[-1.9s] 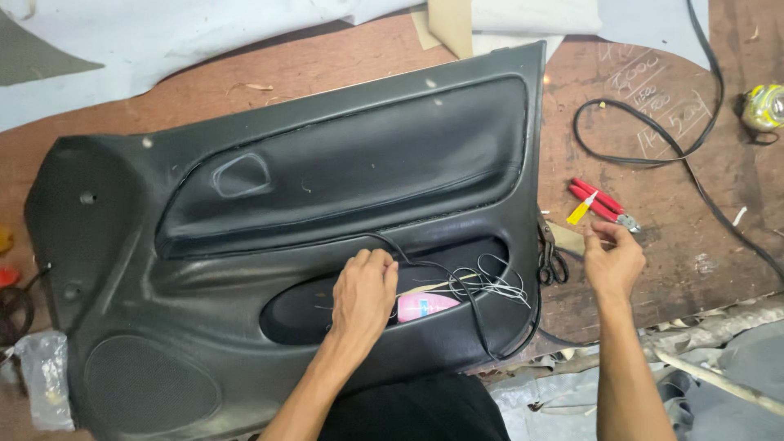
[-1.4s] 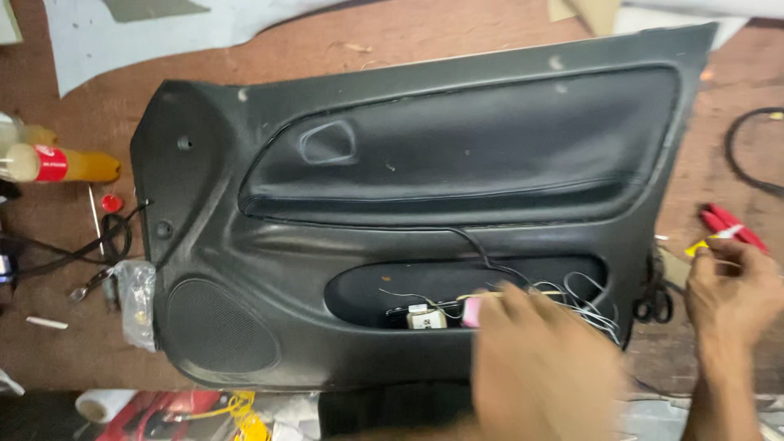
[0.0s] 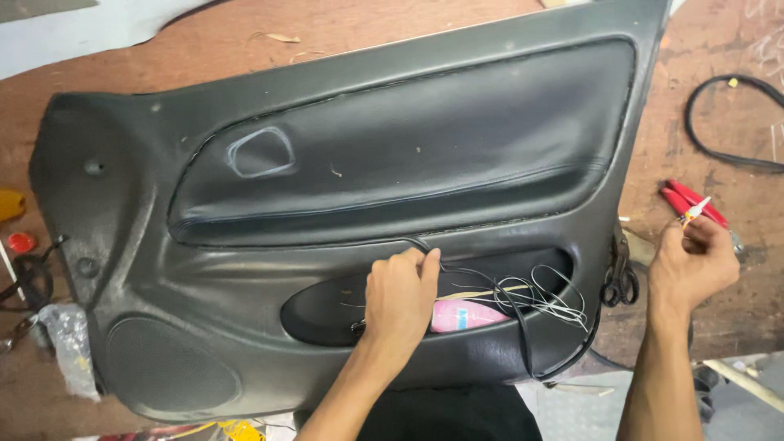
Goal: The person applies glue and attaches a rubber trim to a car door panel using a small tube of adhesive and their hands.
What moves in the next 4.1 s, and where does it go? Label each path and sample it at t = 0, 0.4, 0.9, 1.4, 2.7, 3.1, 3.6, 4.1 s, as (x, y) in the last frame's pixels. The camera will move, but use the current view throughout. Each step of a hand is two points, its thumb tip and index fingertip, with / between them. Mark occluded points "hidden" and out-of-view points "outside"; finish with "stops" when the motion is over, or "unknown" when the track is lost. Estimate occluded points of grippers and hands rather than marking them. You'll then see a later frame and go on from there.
small yellow glue tube: (692, 214) (521, 241) (463, 246) (440, 253) (481, 244) (548, 229) (561, 232) (575, 231)
right hand: (680, 236)/(692, 222) (517, 241)/(510, 222) (468, 242)/(464, 224) (449, 241)/(446, 227) (476, 235)/(472, 223) (538, 221)/(536, 209) (545, 223)/(543, 209) (559, 220)/(557, 208)

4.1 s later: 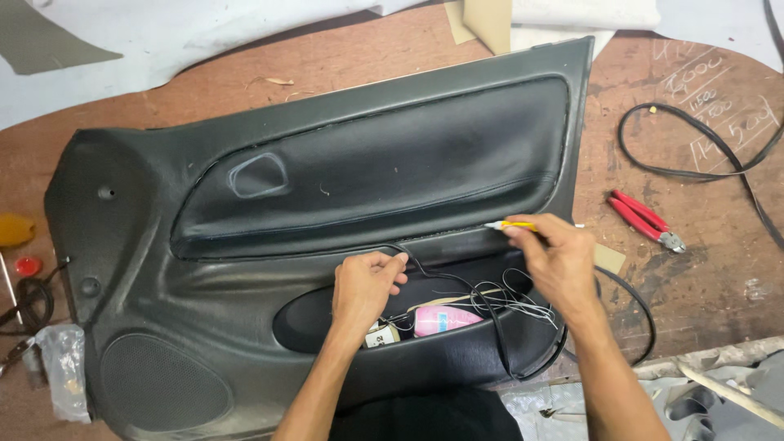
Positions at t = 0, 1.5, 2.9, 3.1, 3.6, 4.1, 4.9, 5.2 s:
small yellow glue tube: (514, 225) (610, 211) (633, 233) stops
long black rubber trim strip: (420, 267) (452, 261) (440, 245) (437, 246) (427, 240) (422, 234) (419, 234) (415, 238)
left hand: (403, 255)/(403, 268) (420, 265)/(433, 243) (424, 251)/(425, 243) (425, 250)/(424, 243) (407, 245)/(403, 233) (403, 236)/(397, 228) (414, 232)/(396, 227) (403, 233)/(390, 218)
right hand: (512, 226)/(509, 216) (611, 221)/(623, 215) (457, 263)/(458, 243) (449, 263)/(446, 245) (461, 252)/(447, 233) (453, 261)/(436, 232) (426, 231)/(441, 229) (427, 234)/(447, 230)

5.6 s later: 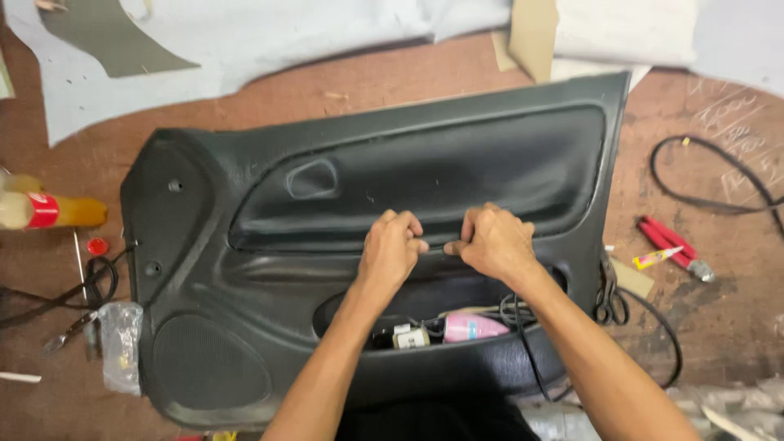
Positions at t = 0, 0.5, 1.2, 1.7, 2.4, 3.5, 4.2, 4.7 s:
long black rubber trim strip: (437, 249) (434, 250) (489, 254) (491, 255) (489, 251) (507, 250) (508, 251) (501, 250)
left hand: (421, 239)/(412, 229) (425, 247)/(412, 233) (474, 256)/(470, 251) (479, 255)/(464, 251) (485, 251)/(466, 246) (499, 251)/(477, 244) (499, 256)/(472, 249) (474, 232)/(466, 227)
right hand: (447, 248)/(474, 244) (448, 247)/(472, 239) (509, 257)/(506, 248) (507, 249)/(505, 244) (499, 250)/(511, 241) (520, 254)/(523, 242) stops

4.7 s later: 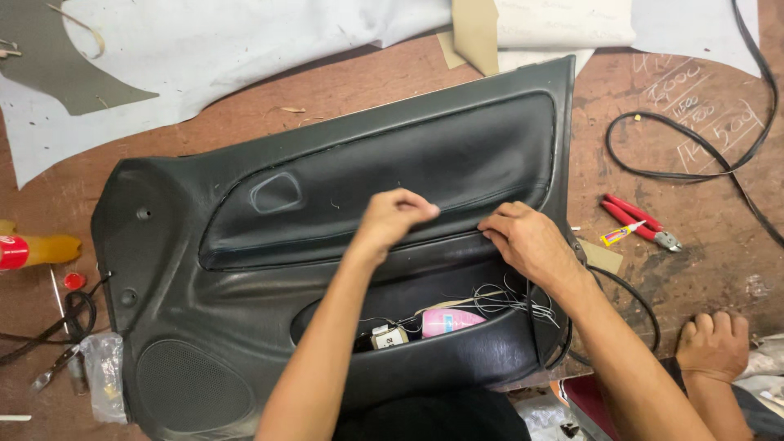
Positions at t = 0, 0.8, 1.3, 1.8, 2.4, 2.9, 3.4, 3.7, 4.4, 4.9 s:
long black rubber trim strip: (466, 233) (456, 235) (452, 237) (434, 261) (451, 239) (424, 268) (448, 242) (450, 253) stops
left hand: (439, 217)/(432, 213) (426, 247)/(415, 225) (426, 243)/(414, 223) (422, 243)/(412, 222) (411, 253)/(415, 226) (408, 252)/(415, 224) (408, 258)/(416, 227) (411, 258)/(420, 229) (489, 272)/(495, 278) (494, 264)/(499, 272)
right hand: (487, 234)/(485, 227) (483, 241)/(478, 225) (469, 250)/(476, 240) (441, 288)/(446, 278) (477, 250)/(477, 236) (436, 288)/(436, 279) (483, 244)/(483, 236) (488, 254)/(488, 246) (493, 268)/(490, 253) (547, 265)/(547, 245)

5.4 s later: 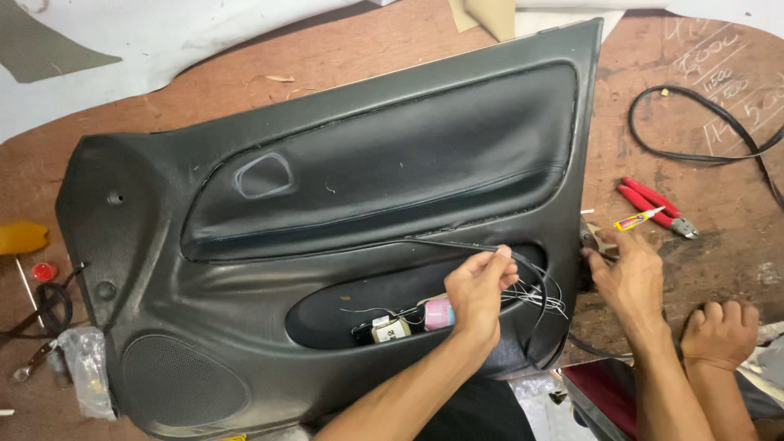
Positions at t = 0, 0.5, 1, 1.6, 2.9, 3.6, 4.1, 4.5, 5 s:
long black rubber trim strip: (457, 245) (454, 245) (446, 239) (443, 238) (444, 235) (448, 236) (449, 228) stops
left hand: (504, 249)/(507, 255) (505, 247)/(508, 254) (503, 251)/(509, 253) (503, 249)/(509, 253) (507, 248)/(512, 250) (508, 244)/(512, 248) (502, 236)/(515, 241) (460, 243)/(455, 239) (440, 224)/(428, 221)
right hand: (584, 252)/(601, 232) (521, 226)/(522, 216) (460, 232)/(462, 224) (455, 229)/(456, 218) (449, 228)/(452, 218) (462, 220)/(447, 211) (473, 238)/(473, 229) (483, 226)/(471, 220) (466, 219)/(468, 215)

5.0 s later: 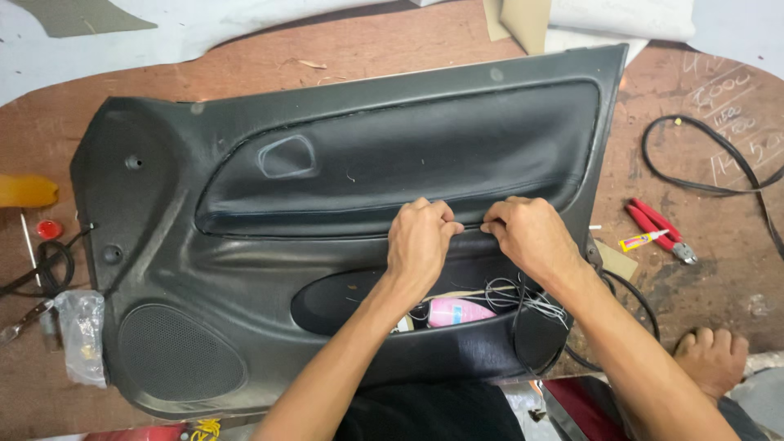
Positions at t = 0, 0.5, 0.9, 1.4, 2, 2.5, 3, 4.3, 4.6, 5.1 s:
long black rubber trim strip: (472, 228) (471, 229) (475, 229) (474, 225) (471, 223) (457, 219) (464, 219) (462, 217) (465, 218) (458, 217)
left hand: (460, 224)/(447, 220) (452, 224)/(449, 221) (467, 222)/(451, 218) (459, 218)/(456, 212) (456, 218)/(441, 210) (439, 212)/(431, 205) (433, 221)/(415, 211) (455, 220)/(423, 205) (459, 221)/(424, 203) (440, 221)/(423, 205)
right hand: (485, 222)/(487, 220) (488, 221)/(496, 217) (490, 223)/(492, 220) (481, 228)/(494, 222) (487, 223)/(499, 216) (472, 221)/(495, 215) (488, 220)/(506, 214) (468, 217)/(504, 213) (469, 219)/(496, 214) (477, 214)/(498, 213)

